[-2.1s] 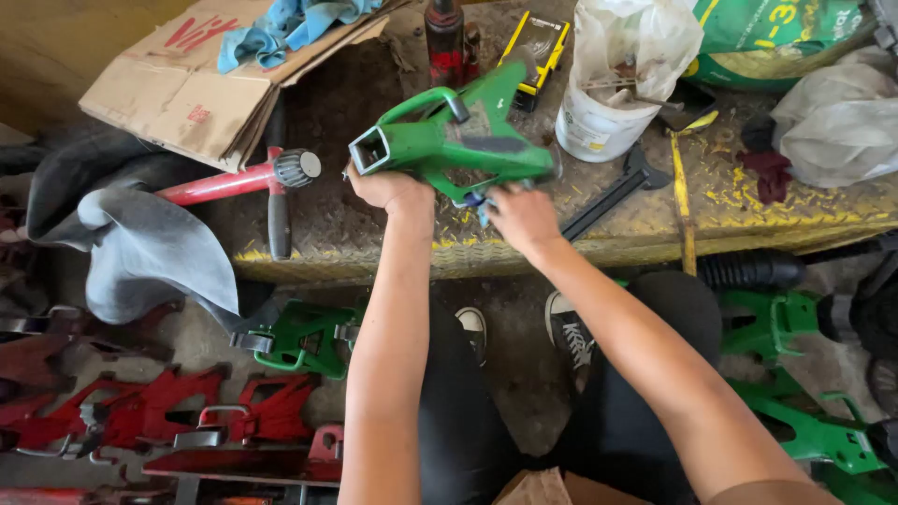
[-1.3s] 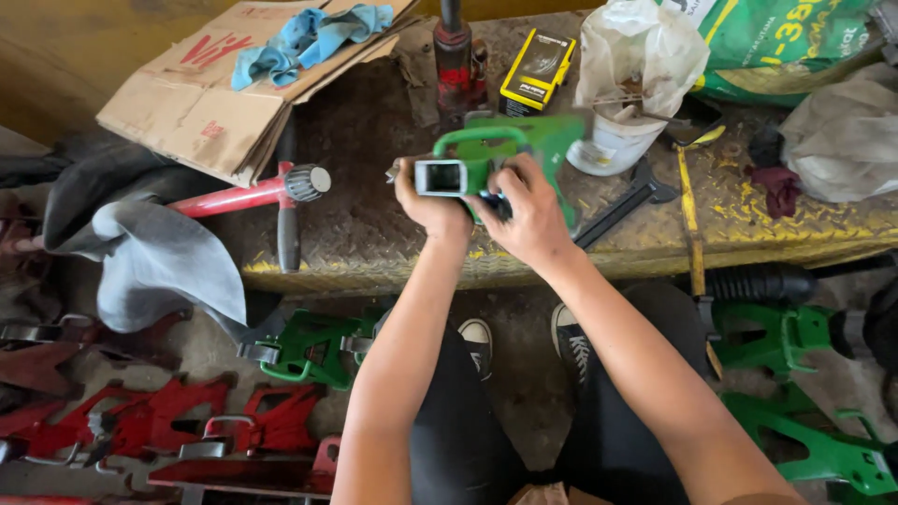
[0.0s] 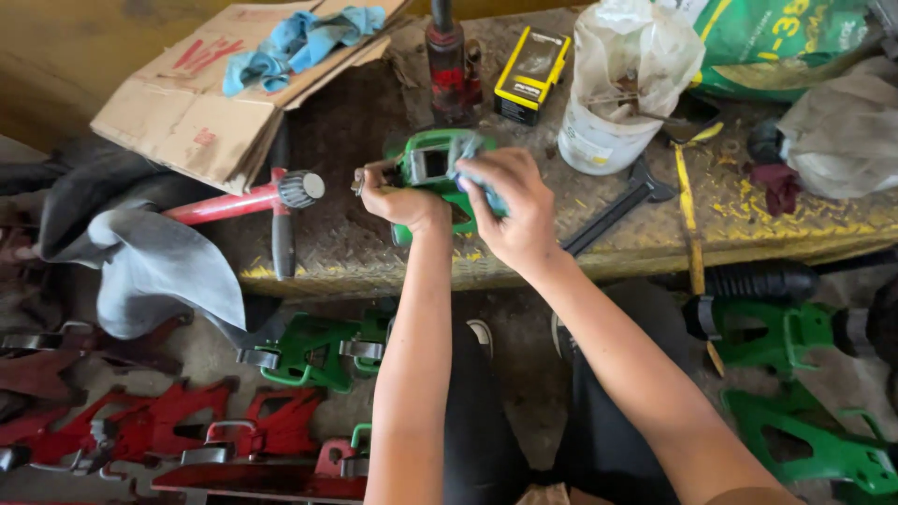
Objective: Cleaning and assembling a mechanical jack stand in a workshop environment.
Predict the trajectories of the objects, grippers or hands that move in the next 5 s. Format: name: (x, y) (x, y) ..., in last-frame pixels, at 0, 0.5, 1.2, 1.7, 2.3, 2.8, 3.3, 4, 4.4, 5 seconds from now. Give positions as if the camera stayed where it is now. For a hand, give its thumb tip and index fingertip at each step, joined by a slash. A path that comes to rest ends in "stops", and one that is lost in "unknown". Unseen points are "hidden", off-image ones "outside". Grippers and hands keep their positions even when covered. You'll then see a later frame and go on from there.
green metal jack stand base: (438, 171) (418, 181) (415, 190) (420, 189) (452, 195) (463, 224) (472, 205) (447, 181) stops
small blue and purple rag: (474, 171) (416, 143) (438, 171) (443, 170) (521, 119) (500, 205) (512, 177) (522, 165) (521, 152) (551, 170)
left hand: (365, 176)/(384, 172) (352, 178)/(368, 172) (367, 148)/(383, 137) (418, 151)/(401, 148) (373, 153)/(387, 135) (424, 184)/(436, 159) (450, 174)/(443, 153) (340, 132)/(365, 117) (319, 138)/(359, 116) (321, 142)/(346, 119)
right hand: (464, 181)/(465, 161) (428, 166)/(409, 137) (453, 209)/(427, 189) (433, 225)/(427, 198) (541, 111)/(538, 89) (478, 162)/(473, 192) (523, 116)/(522, 117) (514, 168)/(522, 173) (518, 150)/(510, 159) (556, 210)/(546, 184)

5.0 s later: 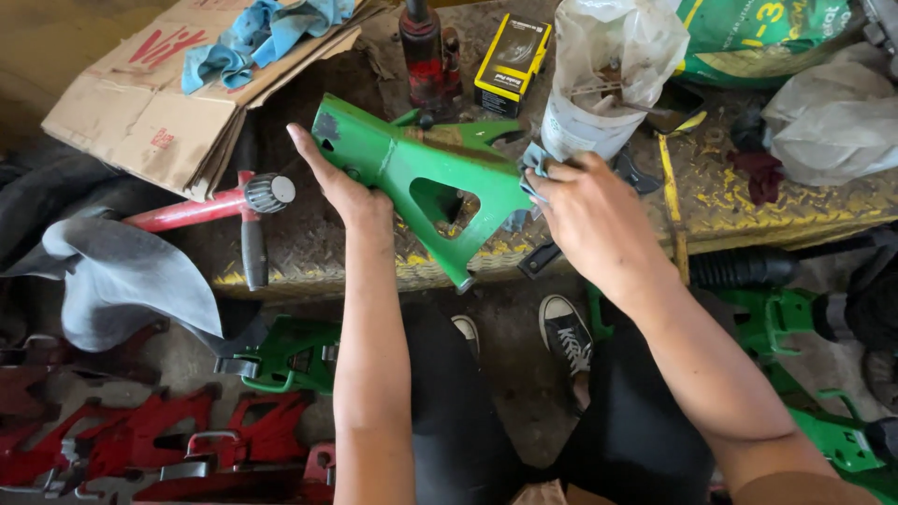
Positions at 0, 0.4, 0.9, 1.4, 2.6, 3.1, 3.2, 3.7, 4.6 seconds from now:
green metal jack stand base: (424, 180) (413, 171) (418, 171) (440, 179) (445, 186) (435, 181) (431, 180) (441, 173) (448, 177)
small blue and purple rag: (535, 166) (513, 175) (538, 161) (463, 193) (454, 211) (465, 207) (465, 216) (504, 302) (536, 216)
left hand: (292, 142)/(318, 115) (318, 130)/(319, 128) (329, 131)/(328, 127) (365, 135)/(358, 126) (371, 142)/(362, 128) (349, 136)/(340, 135) (347, 134)/(336, 137) (361, 129)/(350, 123) (349, 134)/(372, 133)
right hand: (541, 207)/(530, 180) (517, 207)/(501, 179) (531, 158)/(530, 152) (470, 197)/(467, 181) (460, 210)/(456, 192) (476, 216)/(472, 197) (481, 238)/(472, 207) (501, 300)/(492, 279) (551, 217)/(542, 196)

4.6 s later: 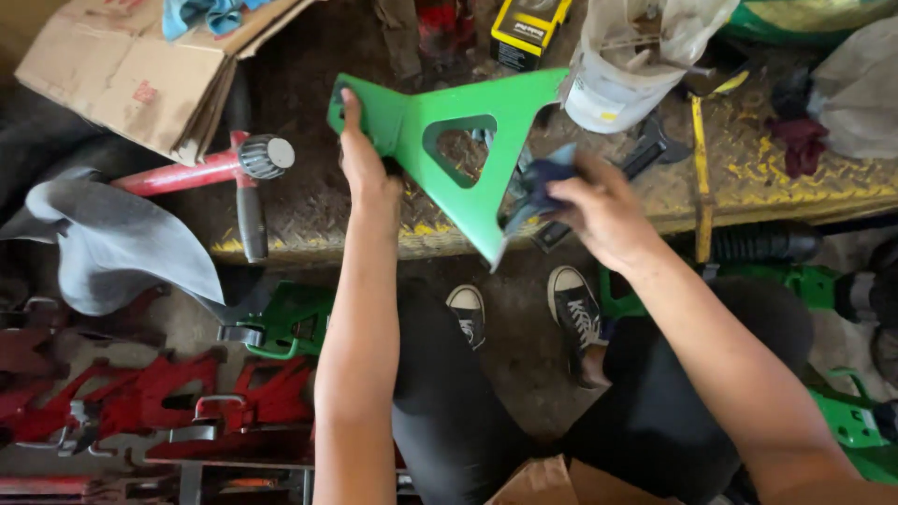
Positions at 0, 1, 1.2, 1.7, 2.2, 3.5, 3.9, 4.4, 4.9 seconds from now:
green metal jack stand base: (449, 140) (449, 174) (445, 169) (435, 165) (445, 157) (476, 144) (463, 145) (439, 163) (410, 189)
small blue and purple rag: (542, 185) (462, 203) (455, 196) (440, 179) (459, 157) hidden hidden (422, 250) (384, 214)
left hand: (343, 93)/(369, 92) (396, 123)/(365, 140) (397, 121)/(369, 140) (383, 131)/(365, 151) (349, 132)/(335, 139) (437, 98)/(447, 102) (433, 91)/(443, 115) (298, 117)/(338, 148) (274, 140)/(311, 161)
right hand: (558, 186)/(549, 164) (483, 188)/(471, 182) (472, 180)/(459, 173) (460, 163)/(446, 162) (476, 141)/(462, 142) (450, 111)/(421, 124) (445, 223)/(423, 190) (439, 257)/(412, 249) (398, 225)/(392, 215)

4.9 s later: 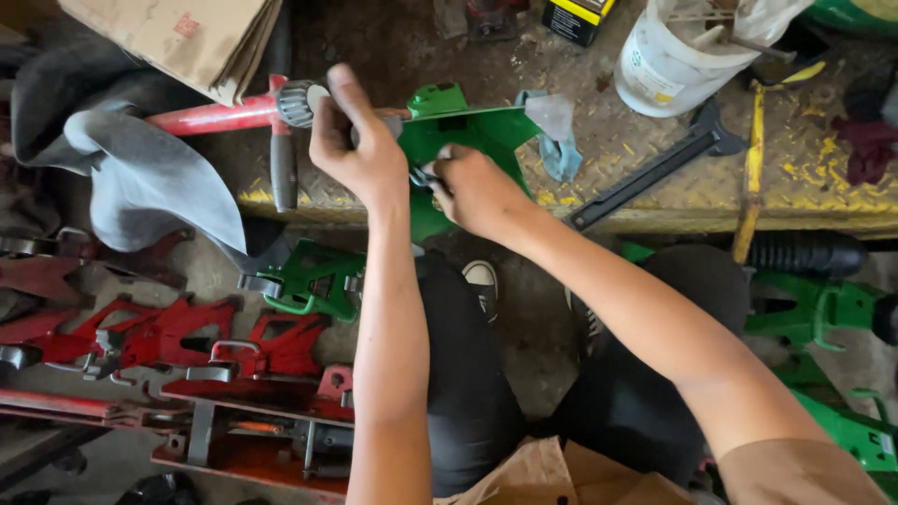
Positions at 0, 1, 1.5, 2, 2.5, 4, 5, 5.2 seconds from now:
green metal jack stand base: (460, 151) (484, 137) (476, 147) (472, 147) (480, 151) (489, 147) (500, 140) (490, 140)
small blue and purple rag: (425, 177) (435, 159) (437, 142) (467, 220) (429, 210) hidden hidden hidden
left hand: (328, 83)/(361, 110) (436, 99)/(394, 101) (442, 120)/(397, 111) (438, 115)/(379, 105) (450, 123)/(385, 99) (466, 106)/(414, 105) (470, 106)/(422, 111) (467, 107)/(415, 107)
right hand: (439, 190)/(433, 179) (438, 166)/(440, 162) (437, 148)/(435, 132) (476, 224)/(453, 219) (443, 213)/(429, 201) (551, 184)/(548, 183) (482, 133)/(485, 119) (510, 156)/(506, 144)

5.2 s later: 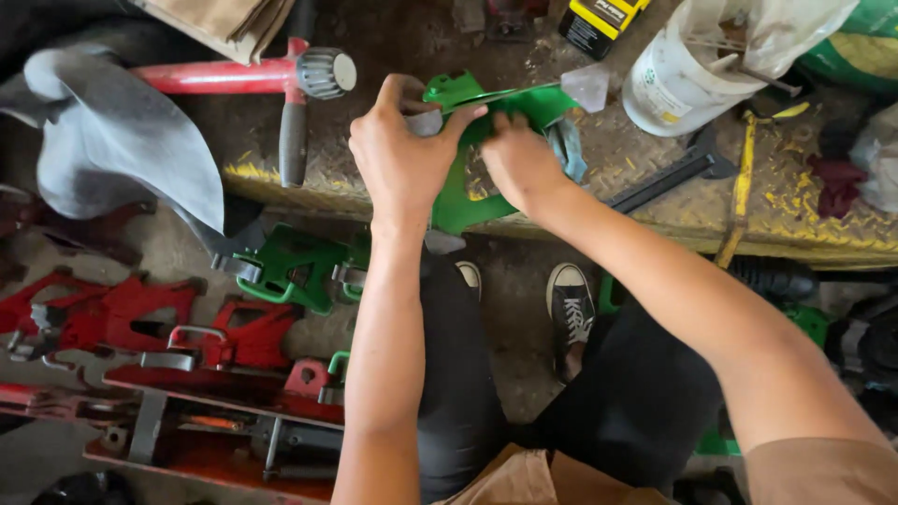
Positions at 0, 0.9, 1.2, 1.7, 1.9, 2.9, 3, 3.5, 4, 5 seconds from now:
green metal jack stand base: (498, 140) (498, 131) (507, 134) (498, 133) (489, 139) (484, 142) (483, 143) (477, 143) stops
small blue and purple rag: hidden hidden (460, 130) (439, 125) (419, 134) (436, 112) (436, 113) (446, 102) (483, 98) (507, 78)
left hand: (478, 103)/(422, 95) (472, 93)/(412, 84) (470, 89)/(416, 78) (428, 68)/(396, 62) (373, 66)/(398, 73) (371, 69)/(399, 71) (373, 69)/(400, 72) (395, 63)/(401, 75) (389, 63)/(399, 78) (379, 60)/(392, 79)
right hand: (505, 158)/(502, 145) (455, 111)/(457, 111) (456, 131)/(448, 123) (423, 132)/(426, 118) (420, 119)/(418, 113) (434, 119)/(434, 111) (433, 118)/(432, 112) (472, 102)/(467, 102) (495, 104)/(498, 98) (532, 85)/(531, 82)

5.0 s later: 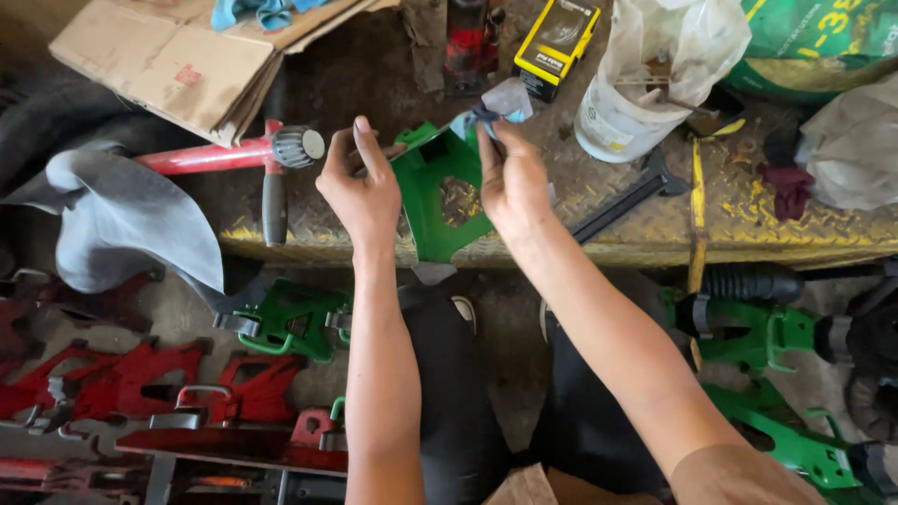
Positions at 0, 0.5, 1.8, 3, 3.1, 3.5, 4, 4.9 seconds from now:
green metal jack stand base: (452, 182) (459, 177) (451, 172) (456, 175) (454, 169) (457, 173) (457, 173) (469, 169)
small blue and purple rag: (477, 123) (437, 130) (452, 147) (467, 146) (466, 138) (501, 138) (472, 145) hidden
left hand: (364, 125)/(377, 138) (416, 135)/(391, 145) (421, 130)/(392, 153) (437, 123)/(401, 147) (433, 123)/(402, 148) (430, 123)/(400, 148) stops
right hand: (500, 127)/(498, 125) (461, 136)/(459, 133) (453, 142)/(449, 137) (463, 182)/(456, 152) (463, 186)/(458, 155) (471, 186)/(499, 140) (474, 195)/(478, 180) (423, 158)/(421, 150)

